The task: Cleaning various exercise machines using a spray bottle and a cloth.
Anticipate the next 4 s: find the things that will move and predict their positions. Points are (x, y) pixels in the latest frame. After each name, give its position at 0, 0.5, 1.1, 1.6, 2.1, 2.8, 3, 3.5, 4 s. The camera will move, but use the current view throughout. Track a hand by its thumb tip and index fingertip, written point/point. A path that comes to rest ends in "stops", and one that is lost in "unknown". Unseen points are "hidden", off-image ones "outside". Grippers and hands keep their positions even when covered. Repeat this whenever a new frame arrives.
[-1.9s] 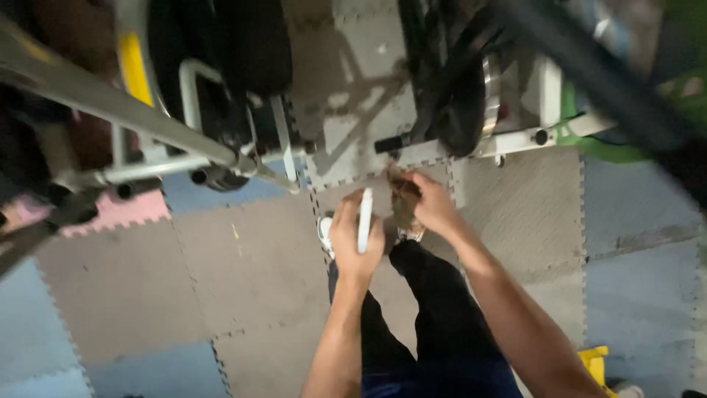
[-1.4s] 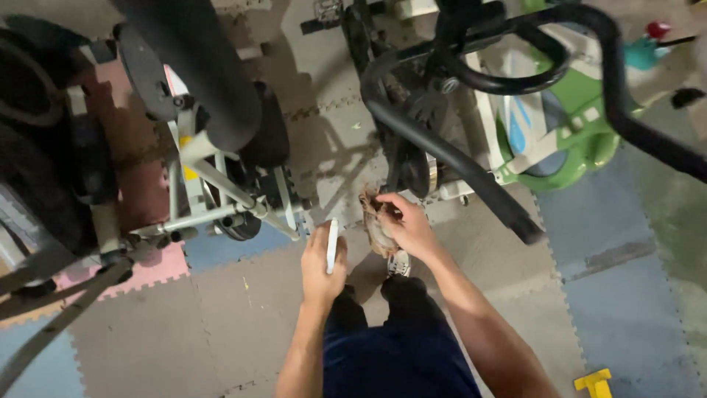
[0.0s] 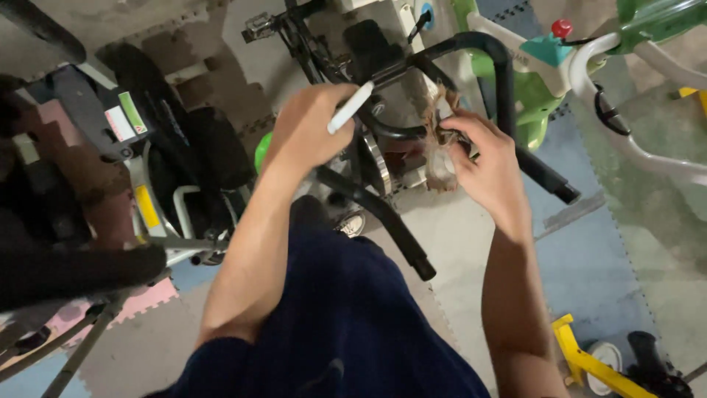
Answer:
green spray bottle with white trigger: (335, 117) (347, 59) (341, 27) (323, 27) (294, 2) outside outside outside outside
brown cleaning rag: (441, 142) (447, 114) (430, 72) (396, 6) (366, 24) (361, 15) (360, 11) (375, 16) (378, 2)
left hand: (349, 121)/(360, 93) (361, 65)/(373, 53) (348, 31)/(370, 28) (330, 40)/(353, 24) (307, 12)/outside outside outside outside outside
right hand: (451, 145)/(447, 123) (458, 123)/(454, 98) (442, 85)/(437, 63) (398, 36)/(403, 13) (349, 51)/(352, 18) (359, 37)/(366, 6) (353, 33)/(366, 0) (358, 29)/(382, 4) (361, 20)/outside

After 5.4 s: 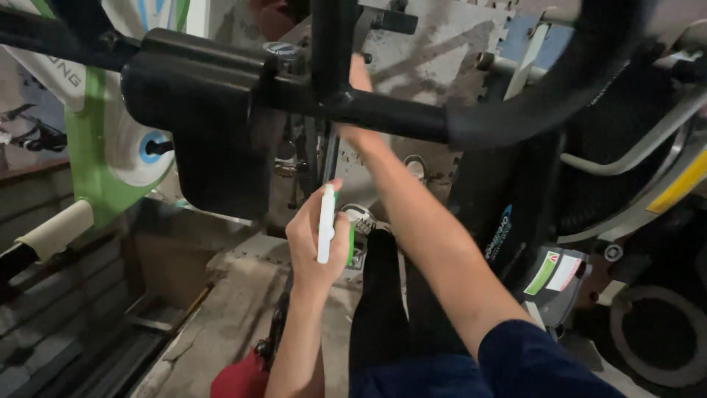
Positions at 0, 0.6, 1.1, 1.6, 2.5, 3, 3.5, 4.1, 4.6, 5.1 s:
green spray bottle with white trigger: (329, 229) (341, 222) (371, 176) (369, 151) (344, 184) (337, 205) (335, 208) (329, 223) (322, 239) (316, 241)
brown cleaning rag: hidden (337, 34) (352, 51) (340, 71) (322, 102) (324, 88) (331, 91) (336, 104) (324, 166) (333, 162)
left hand: (338, 214)/(333, 183) (348, 211)/(348, 187) (376, 167)/(379, 147) (373, 141)/(373, 123) (345, 172)/(341, 155) (339, 193)/(337, 176) (337, 199)/(338, 181) (330, 213)/(330, 196) (324, 231)/(321, 215) (317, 235)/(313, 219)
right hand: (327, 76)/(330, 60) (345, 92)/(350, 74) (357, 68)/(356, 46) (354, 49)/(351, 42) (338, 95)/(341, 86) (329, 100)/(336, 78) (339, 112)/(329, 93) (344, 109)/(338, 97) (336, 180)/(324, 164) (331, 177)/(325, 165)

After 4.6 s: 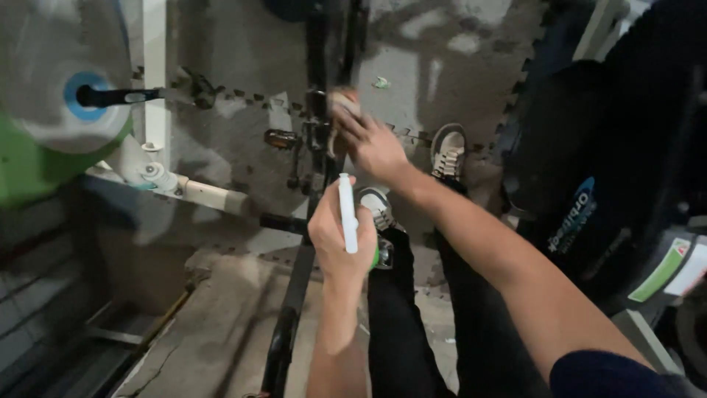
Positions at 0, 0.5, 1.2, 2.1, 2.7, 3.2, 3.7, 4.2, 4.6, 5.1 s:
green spray bottle with white trigger: (352, 221) (340, 225) (332, 221) (339, 241) (344, 257) (328, 263) (338, 298) (324, 297) (316, 278) (325, 250)
brown cleaning rag: (341, 119) (355, 111) (377, 99) (361, 136) (392, 94) (374, 113) (312, 210) (310, 146) (332, 93) (322, 85)
left hand: (355, 206)/(350, 180) (342, 215)/(335, 189) (332, 211)/(322, 186) (343, 233)/(333, 210) (348, 251)/(335, 227) (326, 258)/(317, 236) (332, 282)/(327, 265) (317, 286)/(311, 263) (314, 274)/(307, 249) (322, 231)/(309, 206)
right hand: (358, 141)/(341, 116) (352, 136)/(344, 116) (376, 118)/(360, 104) (370, 161)/(362, 148) (397, 103)/(389, 87) (373, 128)/(368, 119) (331, 224)/(310, 218) (338, 156)/(317, 146) (349, 93)/(322, 78) (341, 93)/(319, 80)

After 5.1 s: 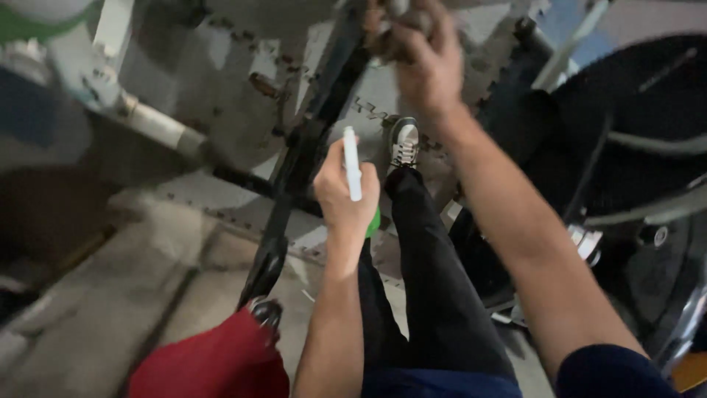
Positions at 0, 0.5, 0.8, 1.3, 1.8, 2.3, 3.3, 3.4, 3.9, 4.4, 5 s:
green spray bottle with white trigger: (357, 179) (393, 173) (397, 161) (375, 177) (374, 163) (371, 162) (396, 288) (386, 310) outside outside outside
brown cleaning rag: (392, 28) (407, 64) (391, 80) (383, 79) (374, 50) (370, 61) (441, 142) (454, 154) (361, 302) (248, 363) (332, 278)
left hand: (359, 161)/(352, 135) (396, 151)/(395, 132) (401, 143)/(400, 122) (379, 158)/(378, 139) (376, 147)/(374, 131) (376, 148)/(374, 133) (398, 252)/(389, 222) (388, 279)/(373, 246) outside outside outside
right hand: (402, 42)/(396, 20) (420, 60)/(419, 50) (400, 79)/(406, 55) (376, 113)/(374, 90) (370, 70)/(368, 56) (361, 85)/(351, 67) (469, 193)/(441, 147) (489, 215)/(458, 176) (431, 308)/(374, 299) (308, 359)/(250, 354) (352, 261)/(313, 263)

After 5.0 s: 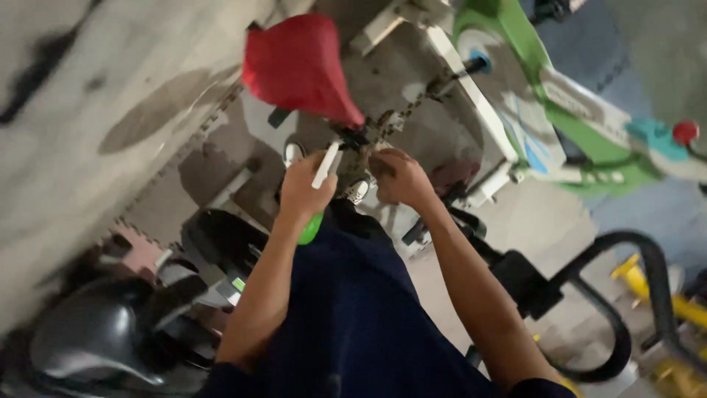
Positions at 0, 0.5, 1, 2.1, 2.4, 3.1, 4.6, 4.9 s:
green spray bottle with white trigger: (319, 186) (296, 186) (295, 180) (296, 156) (298, 158) (298, 147) (291, 139) (290, 139)
brown cleaning rag: (370, 160) (332, 162) (325, 133) (324, 125) (313, 110) hidden (348, 92) (323, 77)
left hand: (332, 173)/(330, 155) (302, 175)/(299, 164) (295, 169)/(292, 162) (297, 154)/(290, 144) (301, 150)/(297, 141) (302, 142)/(294, 129) (295, 133)/(285, 120) (294, 131)/(285, 120)
right hand: (383, 174)/(379, 154) (341, 167)/(334, 153) (339, 145)/(327, 135) (329, 130)/(329, 133) (322, 120)/(320, 113) (323, 96)/(311, 85) (343, 112)/(345, 94) (327, 93)/(325, 80)

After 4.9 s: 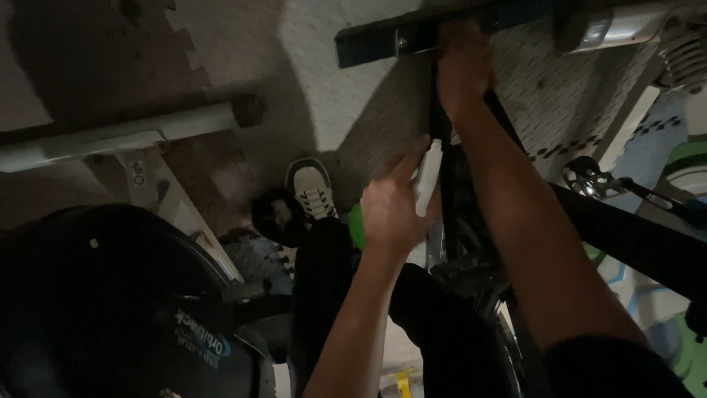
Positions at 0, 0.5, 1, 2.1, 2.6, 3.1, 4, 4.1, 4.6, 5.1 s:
green spray bottle with white trigger: (410, 190) (416, 190) (393, 182) (375, 181) (367, 187) (367, 191) (385, 242) (385, 271) outside hidden
brown cleaning rag: (464, 31) (406, 53) (364, 41) (354, 47) (346, 48) (357, 44) (342, 107) (345, 121) (457, 372) outside
left hand: (432, 183)/(425, 135) (440, 186)/(427, 140) (415, 172)/(402, 128) (392, 173)/(382, 126) (386, 179)/(373, 131) (393, 187)/(374, 134) (391, 233)/(377, 193) (389, 259)/(371, 221) outside unknown
right hand: (447, 64)/(462, 40) (436, 56)/(445, 30) (401, 88)/(400, 65) (381, 60)/(358, 44) (365, 59)/(364, 41) (364, 67)/(356, 56) (349, 106)/(344, 84) (351, 120)/(345, 95) (457, 381)/(443, 323) unknown

